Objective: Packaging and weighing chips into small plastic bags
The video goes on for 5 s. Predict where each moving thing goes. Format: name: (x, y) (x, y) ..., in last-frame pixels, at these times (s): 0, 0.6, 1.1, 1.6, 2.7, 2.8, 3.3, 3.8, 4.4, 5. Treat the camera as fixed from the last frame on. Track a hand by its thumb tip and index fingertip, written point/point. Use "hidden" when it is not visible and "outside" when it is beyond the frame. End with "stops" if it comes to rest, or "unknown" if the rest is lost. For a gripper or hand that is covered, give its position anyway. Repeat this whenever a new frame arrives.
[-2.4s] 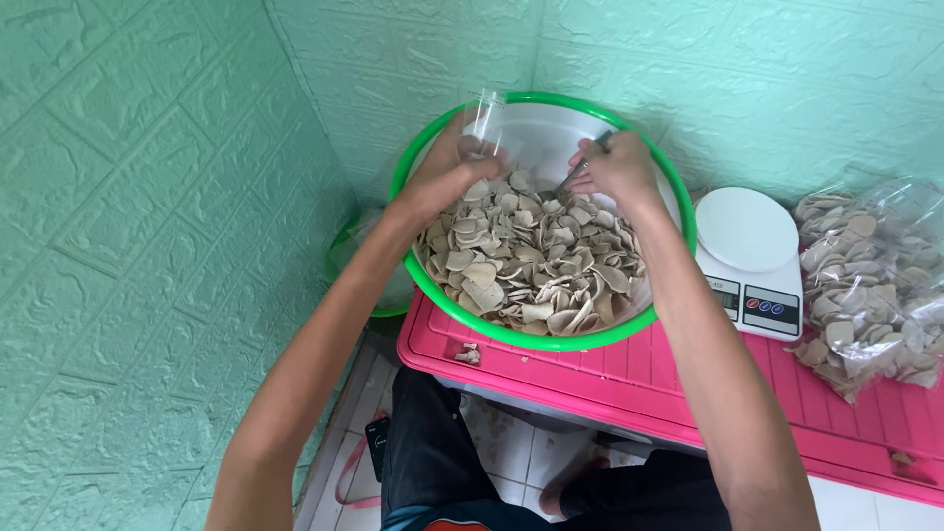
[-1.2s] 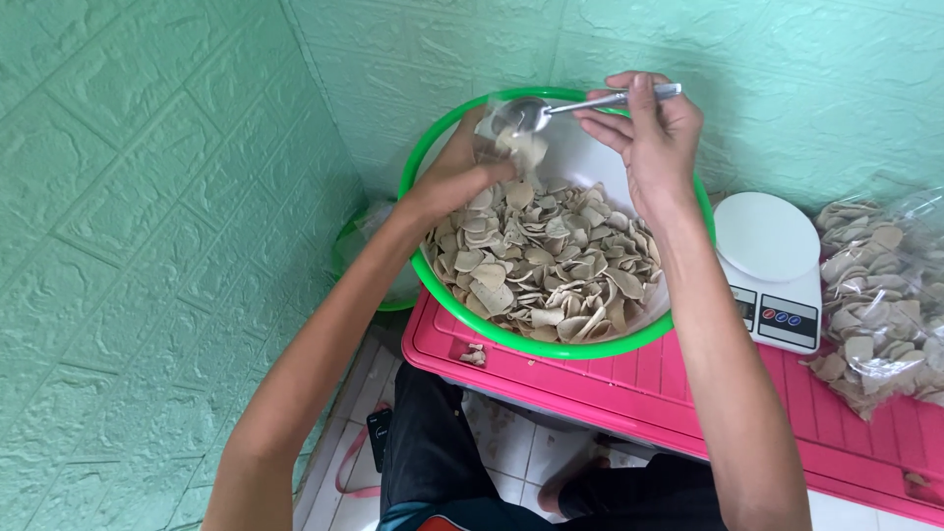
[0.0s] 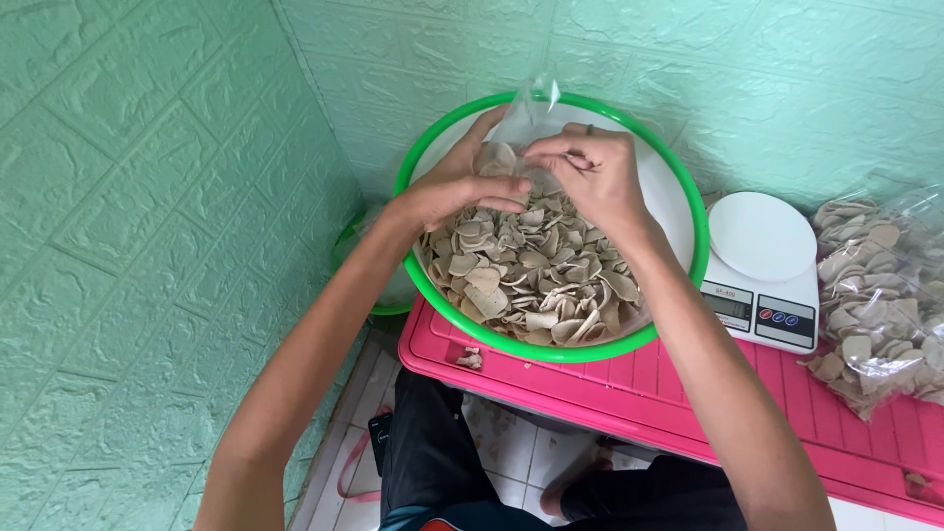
metal spoon: hidden (597, 159) (580, 181) (574, 185) (606, 123) (606, 111) (599, 100) (570, 175) (557, 179) (603, 122)
small clear plastic bag for chips: (519, 145) (479, 132) (477, 130) (473, 133) (483, 142) (492, 144) (481, 136) (478, 134) (468, 133) (488, 149)
left hand: (537, 192)/(513, 108) (509, 168)/(503, 129) (502, 172)/(489, 123) (499, 173)/(486, 128) (502, 190)/(494, 154) (503, 190)/(497, 159) (497, 173)/(507, 150) (491, 165)/(498, 129) (490, 168)/(486, 133) (497, 188)/(496, 154)
right hand: (521, 158)/(519, 157) (588, 111)/(565, 115) (588, 155)/(569, 183) (588, 154)/(570, 180) (661, 111)/(639, 109) (663, 101)/(644, 97) (645, 87)/(621, 87) (581, 150)/(563, 168) (588, 146)/(570, 164) (654, 108)/(634, 111)

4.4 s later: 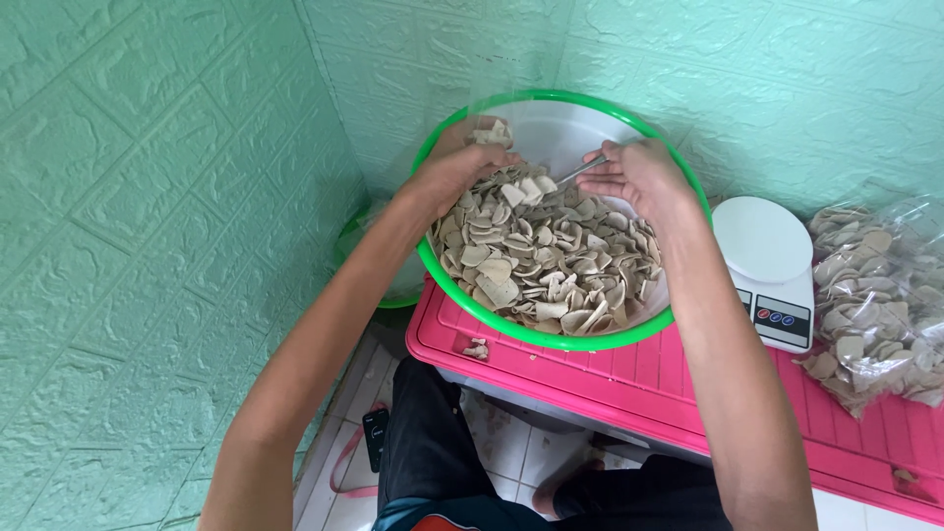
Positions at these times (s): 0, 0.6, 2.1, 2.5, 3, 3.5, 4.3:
metal spoon: (572, 174) (620, 119) (581, 177) (579, 175) (603, 147) (618, 119) (596, 158)
small clear plastic bag for chips: (491, 124) (509, 140) (498, 116) (497, 126) (509, 144) (519, 158) (502, 114)
left hand: (512, 158)/(507, 125) (517, 179)/(514, 146) (524, 150)/(521, 132) (517, 165)/(516, 135) (514, 185)/(516, 159) (521, 187)/(527, 163) (534, 162)/(525, 132)
right hand: (604, 142)/(585, 160) (671, 106)/(651, 109) (587, 149)/(572, 175) (597, 142)/(580, 161) (642, 117)/(622, 127) (668, 100)/(647, 105) (611, 133)/(594, 138)

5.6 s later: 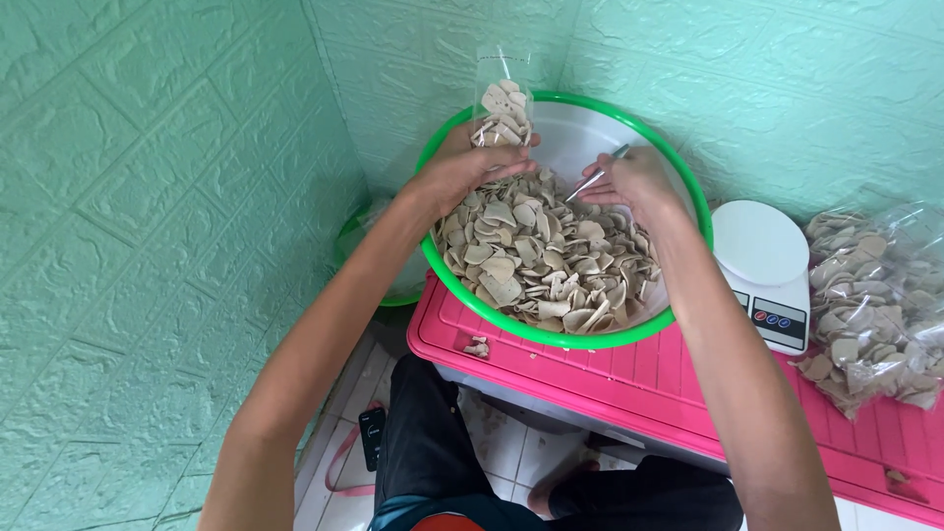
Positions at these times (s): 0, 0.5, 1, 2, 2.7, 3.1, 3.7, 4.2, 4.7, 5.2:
metal spoon: (588, 181) (585, 166) (621, 137) (604, 143) (593, 168) (597, 175) (605, 172) (591, 185) (581, 174) (617, 111)
small clear plastic bag for chips: (503, 114) (496, 124) (519, 163) (517, 120) (490, 105) (495, 112) (485, 120) (495, 124) (494, 126) (514, 151)
left hand: (537, 153)/(525, 133) (517, 173)/(508, 146) (532, 200)/(507, 161) (546, 149)/(536, 129) (536, 142)/(508, 115) (532, 145)/(510, 128) (513, 145)/(494, 125) (527, 154)/(503, 127) (521, 160)/(504, 131) (518, 195)/(520, 158)
right hand: (600, 151)/(582, 174) (614, 133)/(596, 150) (654, 116)/(643, 118) (642, 115)/(618, 120) (613, 143)/(592, 151) (616, 146)/(595, 164) (635, 136)/(613, 152) (610, 148)/(592, 169) (616, 140)/(594, 158) (649, 102)/(630, 91)

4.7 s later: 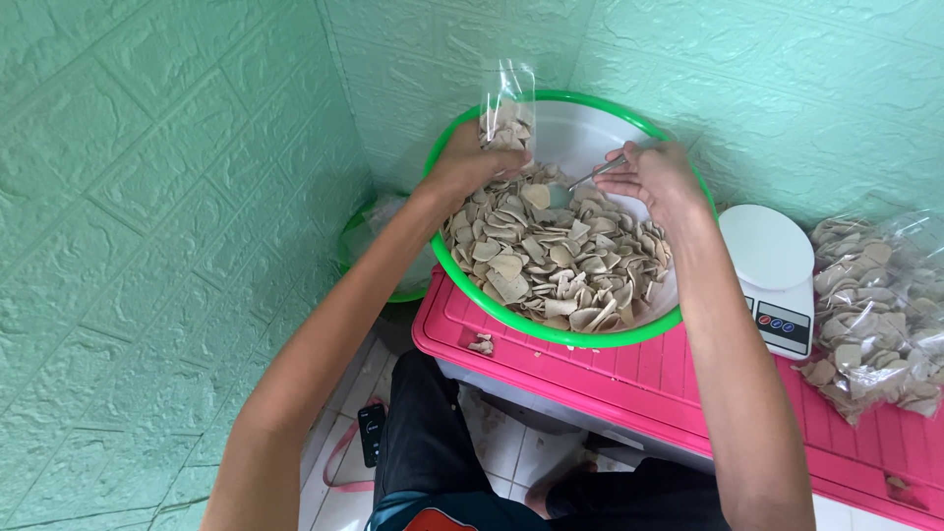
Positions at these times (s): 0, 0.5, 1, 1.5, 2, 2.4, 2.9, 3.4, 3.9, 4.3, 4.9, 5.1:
metal spoon: (588, 176) (625, 113) (649, 101) (617, 189) (597, 202) stops
small clear plastic bag for chips: (507, 124) (527, 149) (522, 138) (531, 143) (578, 161) (703, 177) (806, 218) (785, 239) (795, 237) stops
left hand: (534, 158)/(517, 129) (530, 193)/(532, 156) (548, 157)/(546, 135) (557, 152)/(550, 144) (585, 181)/(587, 154) (714, 181)/(710, 150) (810, 219)/(810, 187) (791, 237)/(759, 227) (804, 224)/(768, 212) (803, 227)/(774, 210) (801, 225)/(773, 208) (797, 232)/(770, 210)
right hand: (628, 141)/(605, 158) (664, 103)/(646, 92) (697, 78)/(668, 80) (645, 160)/(678, 140) (599, 197)/(616, 154) (704, 195)/(722, 176) (823, 227)/(825, 230) (823, 232)/(834, 230) (864, 227)/(867, 225) (862, 227)/(865, 227) (852, 228)/(856, 228) (830, 232)/(841, 237)

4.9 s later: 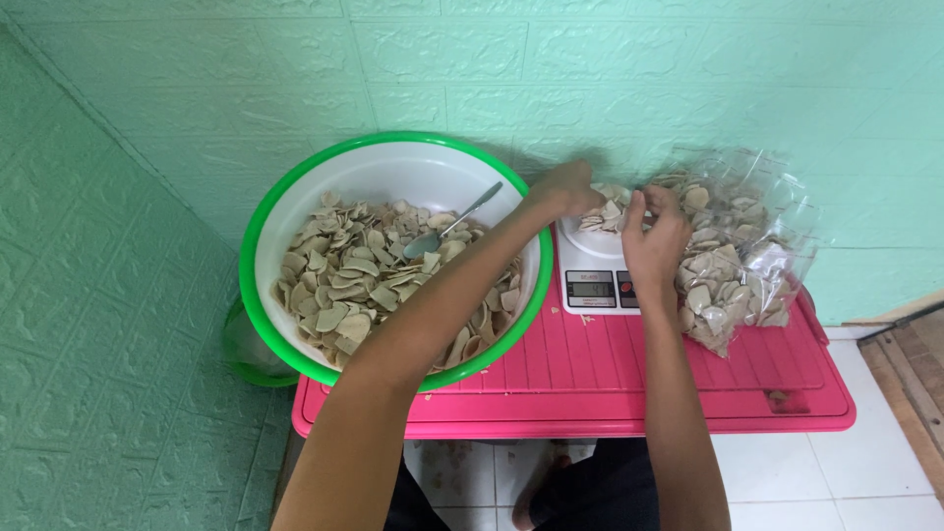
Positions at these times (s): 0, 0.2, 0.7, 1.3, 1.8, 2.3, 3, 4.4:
small clear plastic bag for chips: (608, 208) (608, 209) (610, 189) (591, 159) (449, 190) (434, 205) (444, 207) (570, 180)
left hand: (608, 199)/(587, 189) (606, 206)/(585, 190) (609, 206)/(599, 189) (587, 170)/(584, 145) (380, 134)/(384, 125) (386, 158)/(385, 147) (416, 192)/(420, 191) (394, 175)/(403, 161)
right hand: (640, 192)/(646, 190) (630, 199)/(643, 200) (620, 195)/(648, 177) (587, 169)/(603, 151) (458, 207)/(465, 172) (462, 218)/(454, 189) (462, 212)/(466, 175) (576, 178)/(583, 179)

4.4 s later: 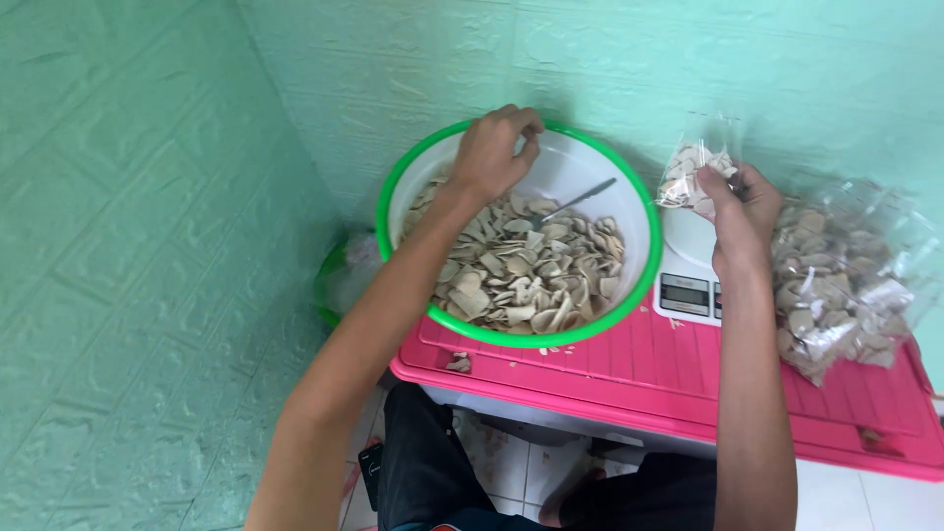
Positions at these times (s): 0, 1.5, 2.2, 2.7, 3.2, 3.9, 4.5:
small clear plastic bag for chips: (699, 171) (713, 225) (713, 225) (716, 223) (744, 202) (920, 264) (907, 335)
left hand: (529, 143)/(540, 132) (712, 197)/(706, 182) (695, 209)/(694, 184) (694, 219)/(691, 179) (736, 229)/(731, 201) (751, 234)/(768, 225) (797, 328)/(820, 316)
right hand: (703, 171)/(711, 173) (743, 212)/(764, 204) (731, 215)/(763, 207) (732, 221)/(765, 208) (768, 217)/(781, 205) (879, 281)/(907, 264) (875, 353)/outside

